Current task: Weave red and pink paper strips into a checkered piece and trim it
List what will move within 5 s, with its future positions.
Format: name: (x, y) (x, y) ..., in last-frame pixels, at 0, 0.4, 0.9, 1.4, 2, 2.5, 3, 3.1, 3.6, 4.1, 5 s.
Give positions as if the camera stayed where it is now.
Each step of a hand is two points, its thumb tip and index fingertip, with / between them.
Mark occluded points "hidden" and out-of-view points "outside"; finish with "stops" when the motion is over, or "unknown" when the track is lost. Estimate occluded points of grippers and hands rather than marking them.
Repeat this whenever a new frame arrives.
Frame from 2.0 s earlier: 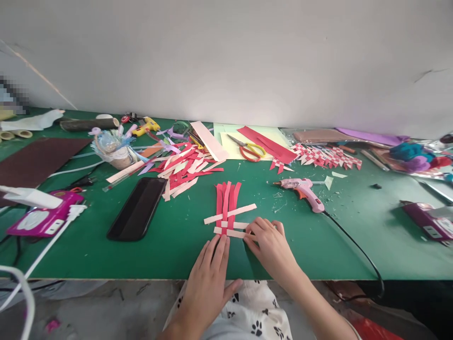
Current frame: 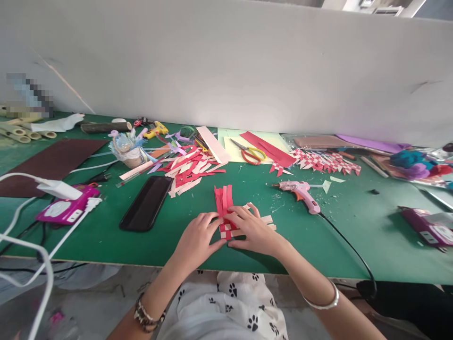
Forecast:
left hand: (222, 237)/(225, 222) (216, 239)/(225, 221) (215, 241)/(226, 236) (214, 242)/(226, 236) (216, 244)/(228, 237) (223, 233)/(225, 223) (222, 233)/(229, 229) (222, 233)/(229, 230) (221, 233)/(228, 232) (233, 248)/(234, 236) (240, 249)/(235, 233)
right hand: (229, 243)/(223, 221) (226, 244)/(224, 220) (224, 237)/(225, 222) (227, 238)/(225, 221) (233, 237)/(227, 221) (233, 236)/(226, 221) (237, 234)/(231, 219) (236, 234)/(231, 219) (236, 229)/(232, 216) (246, 215)/(240, 211) (240, 215)/(243, 209)

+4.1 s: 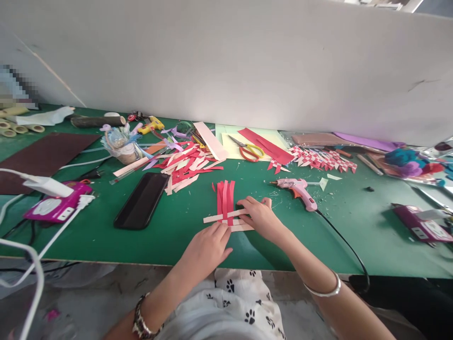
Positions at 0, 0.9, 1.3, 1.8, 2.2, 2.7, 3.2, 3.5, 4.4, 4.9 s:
pale pink paper strip: (229, 214) (229, 214) (229, 215) (230, 216) (237, 215) (242, 216) stops
left hand: (230, 245)/(232, 233) (238, 247)/(232, 230) (235, 247)/(231, 228) (235, 248)/(232, 228) (235, 250)/(232, 227) (235, 248)/(233, 227) (230, 256)/(230, 232) (227, 254)/(230, 232) (222, 228)/(223, 218) (231, 251)/(229, 225)
right hand: (244, 212)/(238, 209) (238, 212)/(241, 207) (237, 210)/(238, 215) (238, 212)/(242, 220) (244, 211)/(249, 219) (249, 213)/(252, 218) (244, 213)/(239, 214) (244, 213)/(235, 210) (232, 231)/(229, 217) (236, 214)/(228, 206)

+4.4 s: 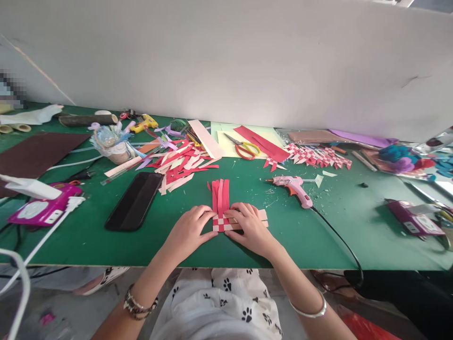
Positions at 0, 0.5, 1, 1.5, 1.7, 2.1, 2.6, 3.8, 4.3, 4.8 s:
left hand: (217, 228)/(219, 217) (227, 250)/(224, 225) (231, 250)/(226, 223) (233, 246)/(226, 220) (233, 243)/(226, 218) stops
right hand: (227, 230)/(224, 216) (232, 213)/(223, 206) (219, 196)/(218, 195) (219, 187)/(217, 181) (220, 198)/(218, 186) (219, 191)/(218, 185) (223, 190)/(220, 185) (220, 190)/(221, 187) (222, 194)/(221, 180) (224, 191)/(224, 175)

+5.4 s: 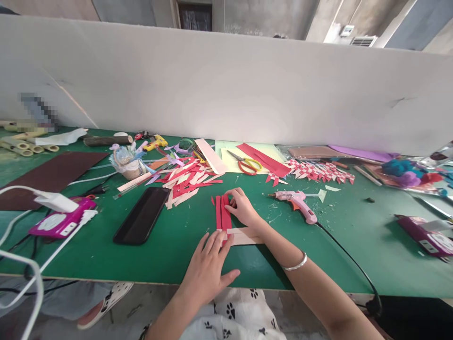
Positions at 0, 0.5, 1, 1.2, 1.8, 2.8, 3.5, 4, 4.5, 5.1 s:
left hand: (237, 269)/(235, 236) (240, 283)/(238, 237) (229, 280)/(235, 245) (231, 283)/(236, 246) (230, 282)/(231, 250) (218, 249)/(226, 233) (221, 246)/(227, 237) (221, 245)/(228, 238) (221, 247)/(228, 240) (218, 244)/(226, 232)
right hand: (227, 206)/(224, 197) (228, 203)/(223, 196) (228, 203)/(223, 197) (227, 203)/(222, 198) (222, 279)/(221, 236) (244, 244)/(239, 241) (248, 238)/(241, 240) (255, 236)/(246, 237) (251, 239)/(250, 226) (245, 239)/(246, 245)

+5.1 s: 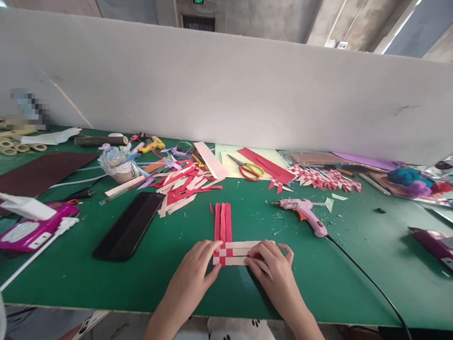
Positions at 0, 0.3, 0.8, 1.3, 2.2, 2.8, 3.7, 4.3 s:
pink hot glue gun: (304, 212) (304, 212) (304, 212) (304, 212) (304, 212) (301, 211) (266, 246) (264, 246)
left hand: (217, 262)/(226, 246) (216, 262)/(225, 242) (214, 260)/(217, 268) (223, 268)/(223, 265) (220, 251)/(219, 260) (218, 255)/(220, 264) (214, 254)/(223, 261) (215, 253)/(223, 261)
right hand: (249, 255)/(250, 262) (246, 261)/(246, 264) (251, 254)/(252, 266) (255, 254)/(255, 266) (319, 237)/(324, 232) (303, 223)/(312, 225) (272, 265)/(281, 246) (274, 263)/(279, 247)

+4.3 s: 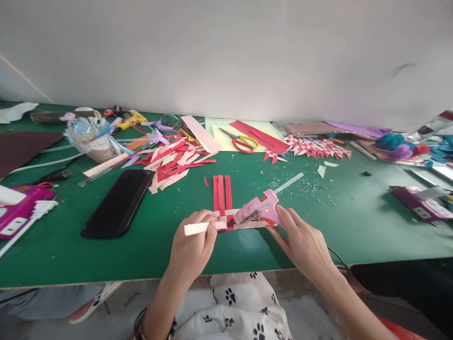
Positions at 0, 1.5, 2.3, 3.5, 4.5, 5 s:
pink hot glue gun: (261, 209) (306, 211) (333, 204) (314, 195) stops
left hand: (212, 221)/(221, 228) (214, 221)/(221, 227) (214, 220)/(221, 227) (227, 236)/(221, 228) stops
right hand: (270, 224)/(274, 211) (315, 227)/(316, 217) (326, 218)/(334, 213) (274, 221)/(269, 218) (275, 219)/(270, 217) (238, 240)/(227, 229)

